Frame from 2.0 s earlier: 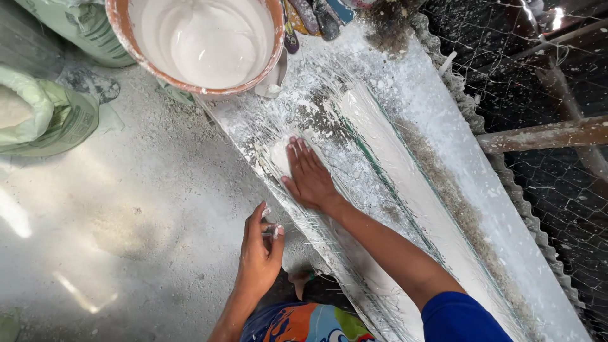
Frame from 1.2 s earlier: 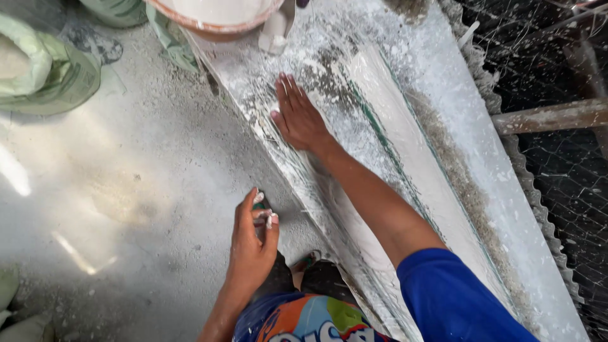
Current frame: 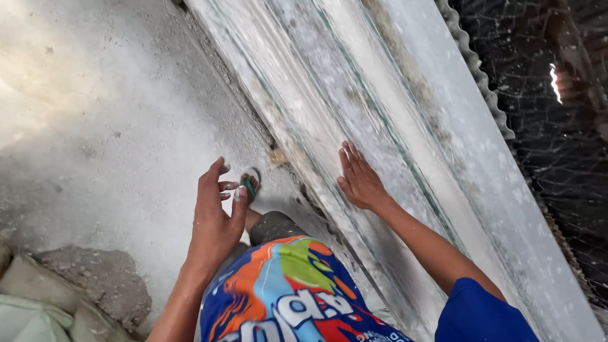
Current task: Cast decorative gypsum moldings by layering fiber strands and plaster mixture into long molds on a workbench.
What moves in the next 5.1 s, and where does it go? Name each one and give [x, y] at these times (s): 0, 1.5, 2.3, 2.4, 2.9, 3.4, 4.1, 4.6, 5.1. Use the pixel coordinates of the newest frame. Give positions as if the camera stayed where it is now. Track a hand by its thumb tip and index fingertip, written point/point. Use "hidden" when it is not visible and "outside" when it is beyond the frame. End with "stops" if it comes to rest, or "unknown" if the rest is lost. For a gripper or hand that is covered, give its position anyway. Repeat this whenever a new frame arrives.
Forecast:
left hand: [241, 189]/[220, 159] outside outside outside outside outside [317, 315]/[296, 289] [219, 150]/[202, 128] outside
right hand: [340, 178]/[341, 150] outside outside outside outside [414, 308]/[431, 294] [325, 165]/[335, 137] [236, 25]/outside outside

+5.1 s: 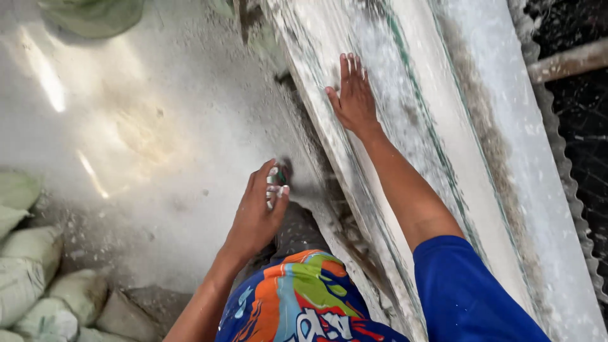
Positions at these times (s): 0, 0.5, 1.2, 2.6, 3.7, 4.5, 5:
left hand: [285, 193]/[274, 162] [235, 87]/[226, 66] outside outside [322, 15]/[335, 38] [369, 163]/[378, 176] [392, 219]/[401, 228]
right hand: [327, 88]/[344, 57] [293, 6]/outside outside/[307, 2] [316, 43]/[343, 57] [319, 70]/[346, 73] [363, 186]/[383, 199] [369, 236]/[388, 238]

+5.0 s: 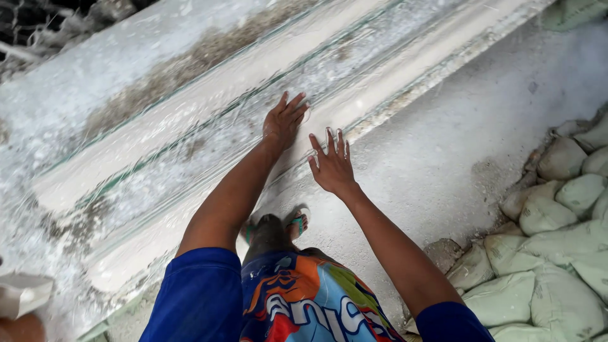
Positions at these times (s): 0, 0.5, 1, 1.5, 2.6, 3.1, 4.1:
left hand: [295, 128]/[303, 114] [348, 90]/[356, 77] [410, 51]/[417, 38] [462, 19]/[467, 3] outside outside outside
right hand: [311, 157]/[312, 135] [363, 116]/[366, 97] [418, 65]/[422, 49] [477, 27]/[481, 11] outside outside outside

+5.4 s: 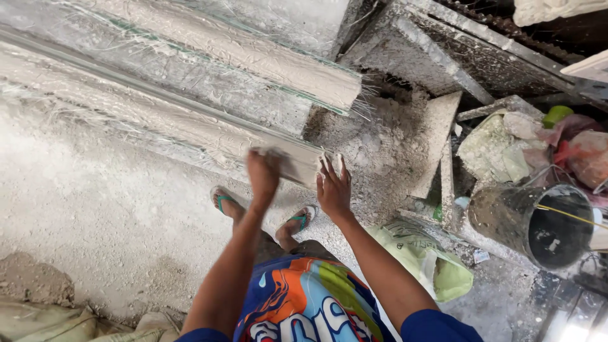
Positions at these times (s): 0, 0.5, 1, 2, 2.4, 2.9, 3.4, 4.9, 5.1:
left hand: [278, 155]/[273, 154] [311, 184]/[309, 162] [319, 203]/[322, 199] [235, 172]/[231, 164] [210, 163]/[206, 152] [113, 114]/[114, 116] [109, 127]/[114, 122] outside outside
right hand: [318, 174]/[320, 162] [323, 176]/[330, 172] [325, 175]/[337, 172] [241, 159]/[228, 133] [212, 147]/[196, 121] [114, 108]/[91, 78] [152, 114]/[134, 84] outside outside

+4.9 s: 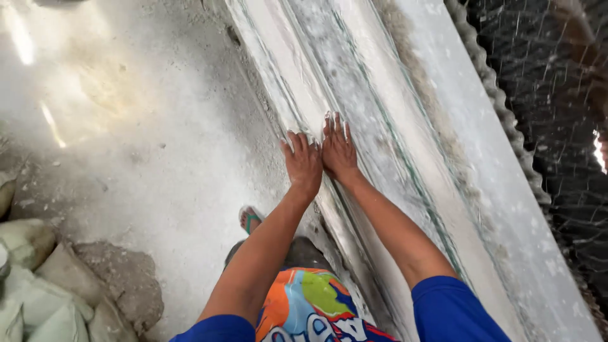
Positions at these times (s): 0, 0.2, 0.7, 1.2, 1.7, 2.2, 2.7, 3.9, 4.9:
left hand: [317, 148]/[309, 146] [299, 102]/[290, 104] outside outside outside outside [211, 37]/[208, 22] outside outside
right hand: [316, 143]/[327, 120] [297, 100]/[308, 74] outside outside outside outside [282, 97]/[309, 94] outside outside

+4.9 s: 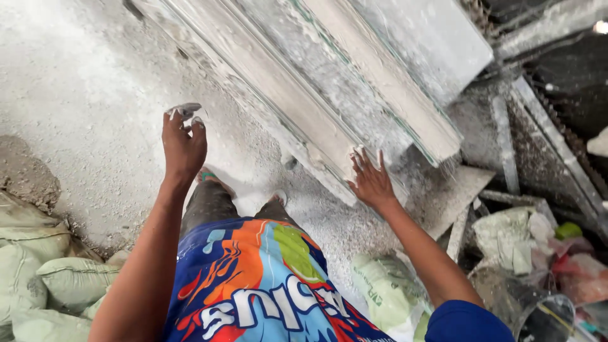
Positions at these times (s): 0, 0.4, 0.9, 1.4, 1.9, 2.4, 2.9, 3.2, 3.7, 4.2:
left hand: [199, 123]/[200, 103] [129, 80]/[125, 61] outside outside outside outside outside outside outside outside
right hand: [348, 182]/[352, 156] [274, 94]/[271, 65] outside outside outside outside outside outside outside outside

